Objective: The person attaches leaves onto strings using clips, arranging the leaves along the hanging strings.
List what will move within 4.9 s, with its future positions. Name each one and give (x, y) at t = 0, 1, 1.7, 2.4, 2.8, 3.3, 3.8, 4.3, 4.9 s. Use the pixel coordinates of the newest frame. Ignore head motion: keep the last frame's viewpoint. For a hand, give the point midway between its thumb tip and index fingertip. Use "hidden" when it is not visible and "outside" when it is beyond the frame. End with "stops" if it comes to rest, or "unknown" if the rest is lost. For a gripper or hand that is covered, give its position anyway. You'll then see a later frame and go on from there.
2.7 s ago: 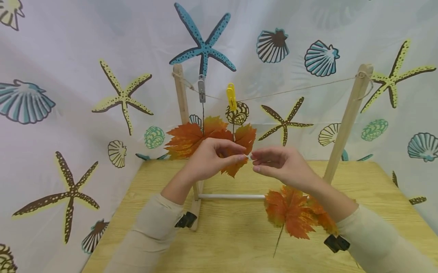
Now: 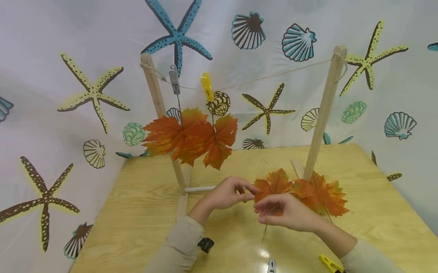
orange maple leaf: (274, 188) (274, 188) (274, 188) (279, 194) (279, 193) (274, 192) (261, 191) (250, 191) (227, 198)
grey clothespin: (272, 266) (272, 266) (272, 266) hidden hidden hidden hidden (277, 257) (276, 245)
left hand: (241, 191) (252, 206) (255, 209) (255, 215) (254, 215) (256, 218) (253, 217) (253, 216) (253, 212)
right hand: (242, 207) (257, 234) (257, 253) (256, 261) (258, 260) (255, 259) (254, 254) (255, 247) (256, 238)

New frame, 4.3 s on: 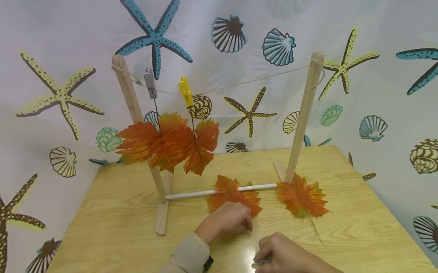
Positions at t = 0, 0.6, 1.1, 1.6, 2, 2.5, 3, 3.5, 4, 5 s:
orange maple leaf: (233, 197) (209, 206) (200, 229) (218, 242) (218, 242) (220, 227) (223, 220) (222, 203) (221, 191) (221, 176)
grey clothespin: (261, 262) (260, 250) (257, 241) (252, 231) (250, 225) (250, 205) (247, 198) (243, 192) (240, 180) (235, 155)
left hand: (237, 221) (237, 217) (230, 209) (225, 199) (218, 193) (215, 184) (217, 177) (216, 164) (215, 154) (213, 140)
right hand: (239, 253) (239, 245) (237, 235) (232, 224) (230, 213) (231, 196) (231, 187) (227, 181) (225, 172) (219, 149)

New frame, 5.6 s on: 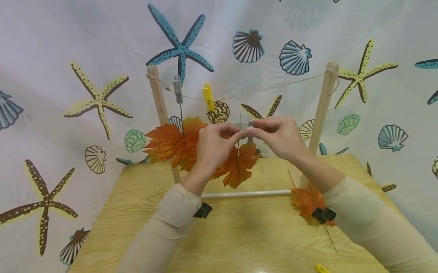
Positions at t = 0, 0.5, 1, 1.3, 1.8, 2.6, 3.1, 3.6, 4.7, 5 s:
orange maple leaf: (236, 164) (234, 158) (234, 153) (235, 152) (235, 150) (234, 147) (236, 150) (240, 149) (235, 145) (235, 145)
grey clothespin: (250, 132) (246, 117) (243, 100) (241, 83) (239, 84) (240, 94) stops
left hand: (229, 133) (226, 125) (226, 118) (227, 116) (227, 116) (226, 113) (227, 118) (231, 124) (249, 158) (244, 162)
right hand: (235, 129) (231, 113) (228, 97) (225, 81) (223, 81) (225, 93) (225, 99) (236, 94) (238, 129) (239, 137)

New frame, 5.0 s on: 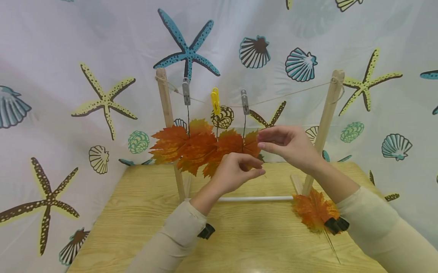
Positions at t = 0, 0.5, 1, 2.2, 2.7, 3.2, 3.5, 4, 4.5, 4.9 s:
left hand: (248, 166) (245, 167) (245, 170) (255, 191) (264, 204) (272, 212) (276, 218) (283, 223) (293, 227) (305, 229)
right hand: (244, 141) (247, 150) (250, 160) (267, 192) (276, 210) (285, 217) (289, 223) (294, 232) (304, 240) (310, 248)

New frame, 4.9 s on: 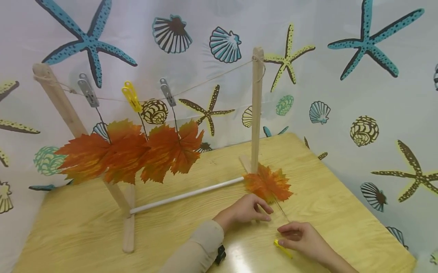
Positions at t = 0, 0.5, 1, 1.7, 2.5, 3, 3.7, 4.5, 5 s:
orange maple leaf: (268, 184) (268, 184) (269, 183) (268, 184) (267, 188) (267, 190) (263, 194) (261, 209) (247, 223)
yellow clothespin: (283, 247) (283, 247) (283, 247) (284, 244) (273, 237) (271, 236) (264, 241) (262, 245) (259, 243)
left hand: (255, 208) (265, 205) (268, 204) (259, 204) (248, 206) (245, 201) (235, 196) (222, 191) (220, 188)
right hand: (261, 225) (268, 230) (265, 233) (268, 233) (259, 226) (257, 222) (251, 226) (246, 227) (246, 226)

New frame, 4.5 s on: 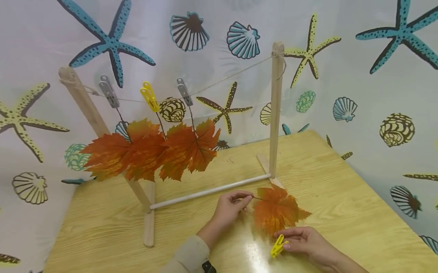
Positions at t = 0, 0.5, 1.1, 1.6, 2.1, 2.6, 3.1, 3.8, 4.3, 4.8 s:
orange maple leaf: (279, 210) (264, 223) (256, 226) (254, 219) (252, 213) (249, 201) (246, 197) (245, 186) (244, 176) (242, 169)
yellow clothespin: (278, 246) (275, 243) (268, 236) (267, 233) (267, 227) (264, 215) (261, 200) (257, 182) (255, 166) (252, 152)
left hand: (238, 189) (236, 186) (236, 187) (237, 181) (237, 178) (234, 171) (231, 166) (228, 155) (227, 143) (223, 135)
right hand: (263, 228) (262, 226) (255, 221) (253, 220) (254, 215) (250, 205) (248, 193) (241, 176) (240, 159) (237, 146)

